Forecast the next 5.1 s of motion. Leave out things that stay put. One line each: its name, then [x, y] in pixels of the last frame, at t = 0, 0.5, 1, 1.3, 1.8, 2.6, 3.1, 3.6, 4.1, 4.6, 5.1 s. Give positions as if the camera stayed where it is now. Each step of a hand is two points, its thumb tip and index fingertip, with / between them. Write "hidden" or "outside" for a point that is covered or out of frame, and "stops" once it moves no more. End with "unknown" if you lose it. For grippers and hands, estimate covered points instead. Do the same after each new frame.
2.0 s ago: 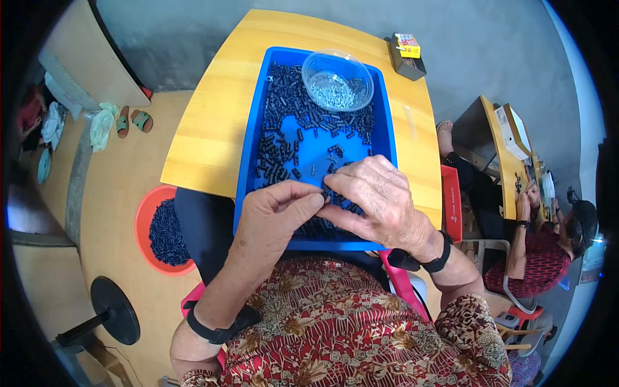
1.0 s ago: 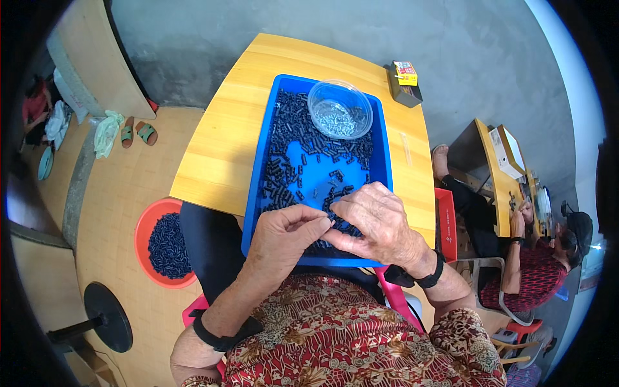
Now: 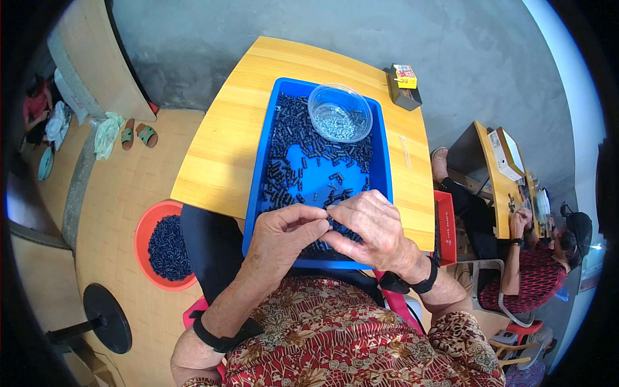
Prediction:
small black plastic clip: [329, 219] [330, 222] [332, 223] [331, 224] [333, 225] [330, 222] [333, 232] [334, 229] [331, 227] [330, 229] [331, 221]
left hand: [324, 222]/[327, 216] [325, 223]/[327, 218] [325, 224]/[329, 224] [327, 223]/[330, 222] [329, 228]/[332, 232] [327, 225]/[331, 229] [325, 229]/[326, 232] [328, 227]/[330, 234] [328, 232]/[331, 233] [327, 235]/[330, 237] [323, 219]/[333, 225]
right hand: [329, 233]/[334, 214] [327, 235]/[334, 216] [329, 233]/[336, 215] [330, 233]/[336, 215] [330, 226]/[337, 221] [327, 232]/[343, 224] [325, 236]/[345, 229] [327, 235]/[348, 231] [327, 233]/[347, 231] [324, 236]/[346, 234] [330, 229]/[353, 218]

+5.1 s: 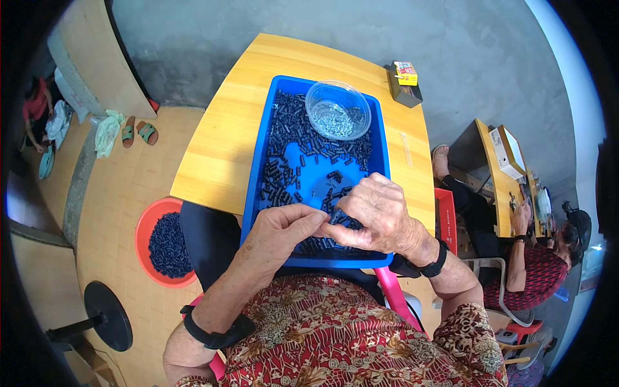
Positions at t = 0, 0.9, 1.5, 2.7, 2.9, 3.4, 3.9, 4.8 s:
small black plastic clip: [328, 219] [150, 207] hidden hidden hidden hidden hidden hidden
small black plastic piece: hidden hidden hidden hidden [303, 172] [308, 199] [311, 197] [316, 214]
left hand: [320, 217]/[330, 222] [148, 215]/[151, 208] [148, 236]/[151, 228] [276, 236]/[283, 225] [282, 211]/[287, 199] [301, 200]/[304, 194] [306, 204]/[306, 195] [311, 218]/[314, 210]
right hand: [327, 227]/[351, 215] [339, 208]/[348, 198] [357, 187]/[363, 181] [315, 170]/[304, 167] [314, 181]/[309, 174] [313, 207]/[308, 192] [318, 206]/[310, 192] [326, 218]/[333, 216]

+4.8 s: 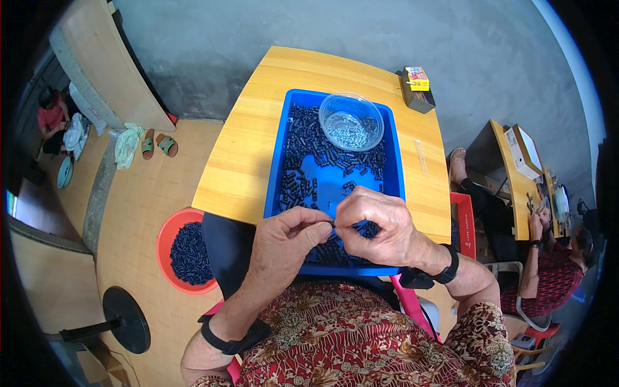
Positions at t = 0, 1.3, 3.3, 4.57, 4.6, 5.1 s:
small black plastic piece: [332, 224] [311, 229] [355, 220] hidden hidden hidden
left hand: [327, 228]/[330, 220] [300, 225]/[305, 217] [350, 220]/[355, 222] [223, 250]/[229, 237] [241, 254]/[247, 240] [287, 275]/[296, 260]
right hand: [341, 228]/[347, 226] [333, 231]/[326, 212] [350, 234]/[356, 212] [358, 195]/[356, 187] [357, 195]/[355, 186] [352, 189]/[350, 184]

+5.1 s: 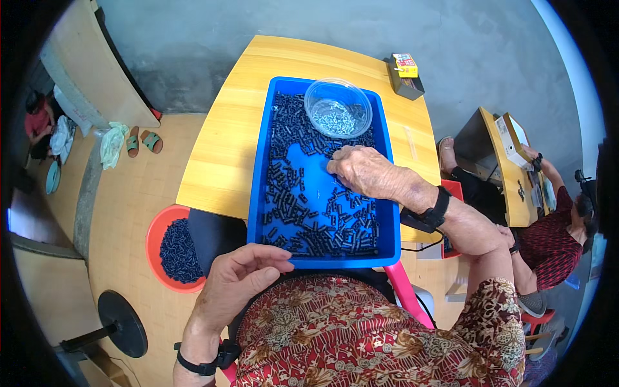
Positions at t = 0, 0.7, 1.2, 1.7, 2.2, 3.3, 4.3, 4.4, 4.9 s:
small black plastic piece: hidden hidden [327, 203] [316, 216] [320, 210] [284, 209] [298, 219] [302, 218] [322, 224]
left hand: [277, 270]/[285, 254] [281, 274]/[290, 260] [301, 237]/[303, 224] [315, 215]/[314, 209] [307, 206]/[316, 211] [282, 212]/[285, 206] [297, 225]/[298, 216] [300, 225]/[302, 216] [320, 232]/[322, 221]
right hand: [341, 178]/[338, 172] [343, 180]/[336, 170] [335, 209]/[332, 198] [323, 226]/[317, 210] [327, 222]/[329, 203] [367, 157]/[364, 148] [341, 175]/[338, 170] [338, 180]/[337, 175] [342, 204]/[335, 201]

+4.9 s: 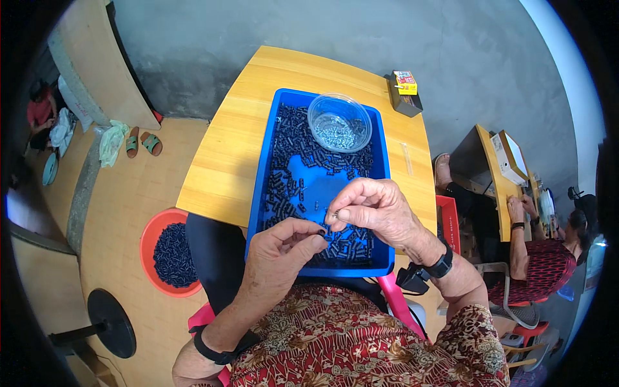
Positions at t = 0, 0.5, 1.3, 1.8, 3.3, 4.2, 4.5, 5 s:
small black plastic piece: [321, 233] [327, 232] [325, 236] [323, 234] [326, 231] [320, 227] [319, 224] [309, 218]
left hand: [319, 241]/[321, 231] [326, 241]/[328, 230] [324, 243]/[322, 236] [321, 240]/[319, 232] [320, 236]/[325, 230] [317, 230]/[320, 226] [316, 225]/[320, 221] [318, 224]/[323, 221]
right hand: [341, 215]/[334, 212] [344, 217]/[334, 217] [337, 235]/[338, 231] [335, 236]/[335, 230] [328, 240]/[330, 226] [325, 236]/[332, 226] [323, 231]/[330, 221] [323, 231]/[330, 221]

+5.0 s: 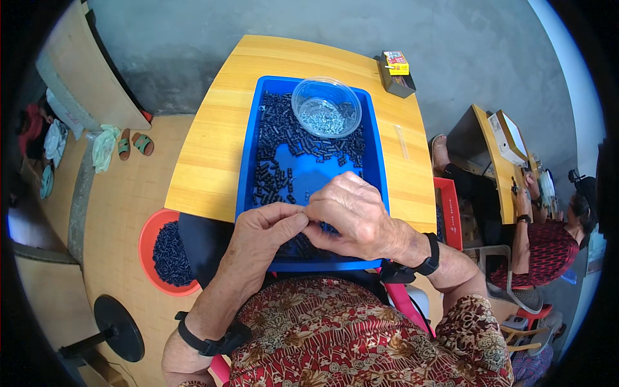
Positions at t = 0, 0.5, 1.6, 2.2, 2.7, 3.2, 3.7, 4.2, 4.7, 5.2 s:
left hand: [305, 217]/[311, 213] [282, 212]/[286, 205] [297, 212]/[298, 200] [296, 215]/[292, 202] [298, 215]/[297, 200] [301, 217]/[302, 205] [301, 220]/[302, 207] [303, 220]/[305, 208] stops
right hand: [311, 224]/[317, 215] [348, 172]/[342, 164] [315, 217]/[313, 211] [312, 218]/[311, 206] [312, 209]/[314, 205] [317, 204]/[316, 199] [318, 209]/[319, 204] stops

